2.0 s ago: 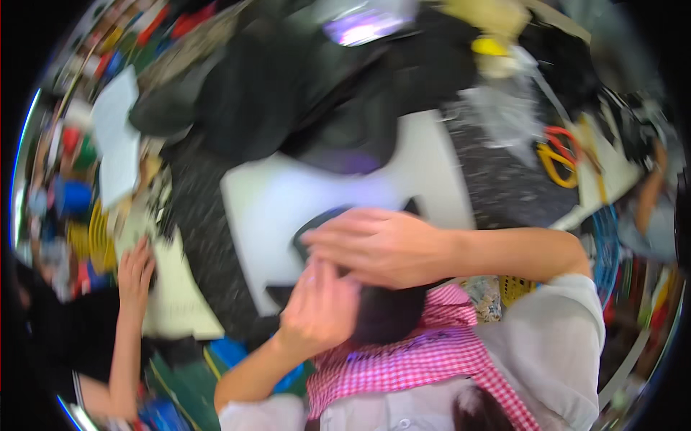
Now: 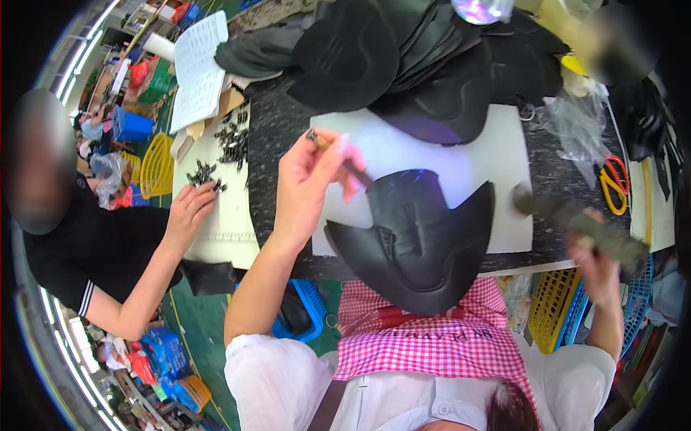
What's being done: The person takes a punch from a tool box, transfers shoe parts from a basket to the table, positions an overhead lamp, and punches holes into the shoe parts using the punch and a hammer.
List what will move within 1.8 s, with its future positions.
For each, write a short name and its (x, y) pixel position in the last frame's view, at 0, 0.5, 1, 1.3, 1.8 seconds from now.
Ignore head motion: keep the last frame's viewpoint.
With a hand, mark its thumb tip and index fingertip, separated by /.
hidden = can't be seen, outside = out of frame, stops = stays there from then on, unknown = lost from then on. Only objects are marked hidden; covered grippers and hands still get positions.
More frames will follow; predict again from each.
metal hole punch: (341, 159) (389, 151) (396, 152) (402, 154) hidden
hammer with wooden handle: (581, 228) (506, 225) (508, 223) (508, 222) (508, 173)
left hand: (341, 150)/(341, 158) (394, 172)/(394, 168) (400, 169)/(401, 166) (403, 176)/(400, 172) (403, 189)/(398, 179)
right hand: (574, 236)/(570, 214) (495, 250)/(493, 232) (500, 252)/(494, 229) (501, 252)/(495, 231) (511, 207)/(504, 171)

